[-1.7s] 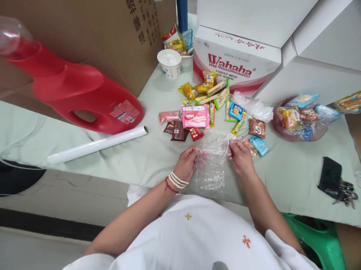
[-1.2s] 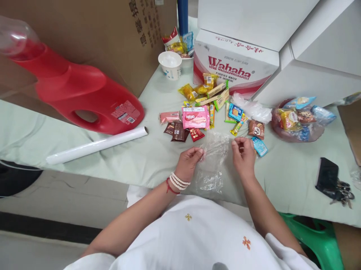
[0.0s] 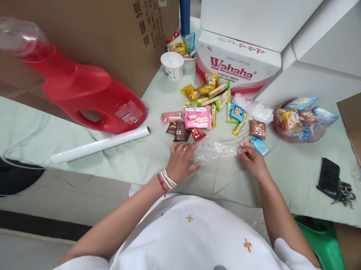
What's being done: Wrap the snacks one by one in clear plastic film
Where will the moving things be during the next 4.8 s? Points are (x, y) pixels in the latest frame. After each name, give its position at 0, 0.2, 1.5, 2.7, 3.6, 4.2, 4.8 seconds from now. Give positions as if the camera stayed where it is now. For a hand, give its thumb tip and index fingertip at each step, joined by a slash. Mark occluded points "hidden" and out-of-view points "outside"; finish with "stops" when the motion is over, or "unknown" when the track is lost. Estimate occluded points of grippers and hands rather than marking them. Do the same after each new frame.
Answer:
clear plastic film sheet: (214, 151) (217, 158) (220, 148) (224, 147) (227, 156) (234, 168) (219, 173)
left hand: (198, 160)/(199, 148) (196, 169)/(202, 170) (204, 157)/(204, 161) (197, 152)/(192, 145) (203, 156)/(210, 154) (203, 164)/(210, 153) (196, 165)/(200, 152)
right hand: (237, 152)/(239, 156) (238, 149)/(241, 152) (221, 155)/(220, 153) (215, 159)/(211, 158) (243, 184)/(235, 183) (260, 181)/(250, 178) (208, 130)/(206, 117)

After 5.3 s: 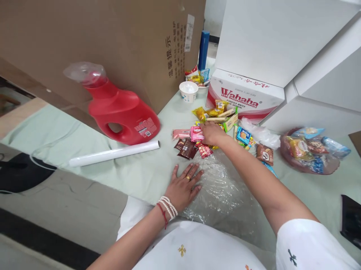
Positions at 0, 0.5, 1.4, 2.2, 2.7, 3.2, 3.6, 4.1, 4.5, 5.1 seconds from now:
clear plastic film sheet: (217, 192) (217, 192) (217, 190) (225, 177) (223, 171) (227, 173) (224, 174) (218, 177) (221, 180) (224, 180)
pink Nabati wafer packet: (198, 133) (220, 170) (221, 176) (221, 176) (221, 176) (221, 176) (221, 176) (217, 179) stops
left hand: (199, 186)/(204, 171) (200, 188)/(200, 168) (186, 212)/(194, 194) (203, 194)/(203, 177) (196, 170)/(194, 173) (203, 169)/(205, 158) (200, 167)/(193, 152) (199, 167)/(195, 163) (190, 175)/(197, 172) (202, 183)/(196, 187)
right hand: (204, 141)/(201, 128) (226, 178)/(219, 163) (241, 219)/(235, 218) (240, 177)/(242, 180) (244, 175)/(247, 180) (219, 166)/(215, 167) (217, 163)/(211, 154) (214, 167)/(211, 168) (216, 194)/(201, 187) (213, 198)/(204, 190)

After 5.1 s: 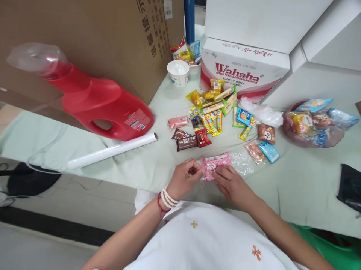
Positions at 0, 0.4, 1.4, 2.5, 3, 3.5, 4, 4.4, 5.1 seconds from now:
clear plastic film sheet: (227, 165) (233, 165) (215, 155) (328, 133) (325, 134) (333, 135) stops
pink Nabati wafer packet: (217, 166) (224, 162) (217, 155) (328, 132) (325, 134) (333, 135) stops
clear plastic film sheet: hidden hidden hidden hidden hidden hidden (248, 104) (250, 103) (219, 153)
left hand: (205, 170)/(199, 174) (215, 164)/(221, 159) (218, 160)/(213, 157) unknown
right hand: (217, 182)/(208, 176) (221, 181)/(211, 176) (220, 175)/(219, 159) (345, 128)/(338, 122) (356, 127)/(353, 121) (254, 99)/(251, 100) (256, 98)/(256, 99) (257, 99)/(254, 101) (228, 150)/(224, 149)

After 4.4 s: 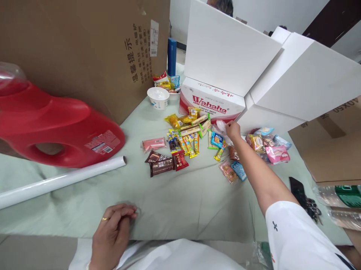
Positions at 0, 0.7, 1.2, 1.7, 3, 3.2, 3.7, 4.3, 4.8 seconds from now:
clear plastic film sheet: (222, 127) (196, 176) (194, 185) (186, 183) (206, 189) (209, 190) (199, 191) (213, 182) (214, 173)
left hand: (128, 215)/(134, 214) (194, 172)/(192, 176) (192, 183)/(192, 186) (184, 185)/(181, 187) (198, 194)/(197, 189) (190, 188)/(190, 194) (193, 185)/(191, 182) (189, 187)/(186, 185) (185, 198)/(182, 203)
right hand: (227, 125)/(225, 126) (204, 172)/(201, 171) (200, 185)/(200, 183) (227, 160)/(231, 152) (218, 182)/(216, 182) (224, 182)/(222, 183) (203, 188)/(201, 190) (219, 173)/(215, 172) (219, 170)/(218, 170)

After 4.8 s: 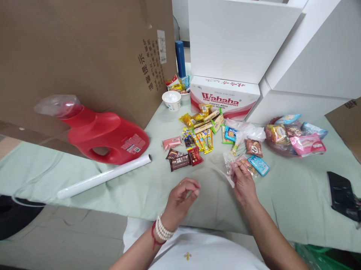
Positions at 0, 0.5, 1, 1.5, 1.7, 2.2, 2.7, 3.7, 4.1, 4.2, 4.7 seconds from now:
clear plastic film sheet: (228, 167) (222, 171) (219, 183) (223, 180) (226, 179) (217, 186) (216, 186) (216, 175) (211, 175) (206, 179) (209, 179)
left hand: (199, 189)/(197, 193) (209, 173)/(204, 173) (189, 223)/(195, 230) (225, 179)/(222, 179) (229, 173)/(223, 173) (218, 170)/(216, 172) (213, 171)/(213, 175) (190, 172)/(185, 178) (182, 168)/(177, 175) (181, 171)/(182, 184) (189, 180)/(186, 186)
right hand: (233, 164)/(232, 164) (231, 167)/(231, 167) (235, 160)/(234, 161) (234, 166)/(233, 166) (228, 170)/(227, 169) (221, 174)/(216, 170) (222, 170)/(221, 166) (241, 160)/(240, 162) (221, 171)/(222, 172) (220, 172)/(221, 173) (230, 175)/(233, 176)

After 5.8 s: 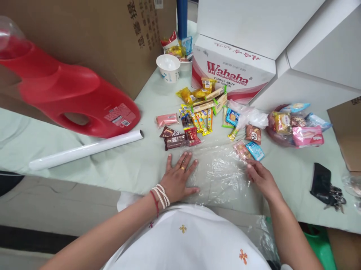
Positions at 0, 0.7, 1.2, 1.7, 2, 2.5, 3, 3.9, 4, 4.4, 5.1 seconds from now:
clear plastic film sheet: (219, 174) (212, 176) (212, 176) (212, 176) (212, 176) (212, 176) (212, 176) (210, 177) (208, 175) (208, 166) (208, 163)
green and cream wafer packet: (221, 103) (221, 103) (220, 99) (224, 97) (216, 166) (207, 168) (208, 170) (212, 170) stops
left hand: (198, 189)/(198, 161) (192, 196)/(191, 160) (194, 195)/(191, 159) (192, 193)/(190, 159) (190, 191)/(191, 157) (191, 193)/(190, 158) (187, 191)/(188, 159) (187, 191)/(192, 176) (185, 185)/(192, 176) (182, 176)/(186, 177) (184, 161)/(171, 146)
right hand: (244, 169)/(244, 163) (240, 129)/(238, 129) (223, 99)/(219, 99) (230, 106)/(227, 96) (222, 167)/(214, 161) (211, 176)/(201, 162) (216, 184)/(207, 167) (231, 207)/(227, 195) (233, 203)/(230, 201) (235, 170)/(234, 171) (209, 147)/(206, 139)

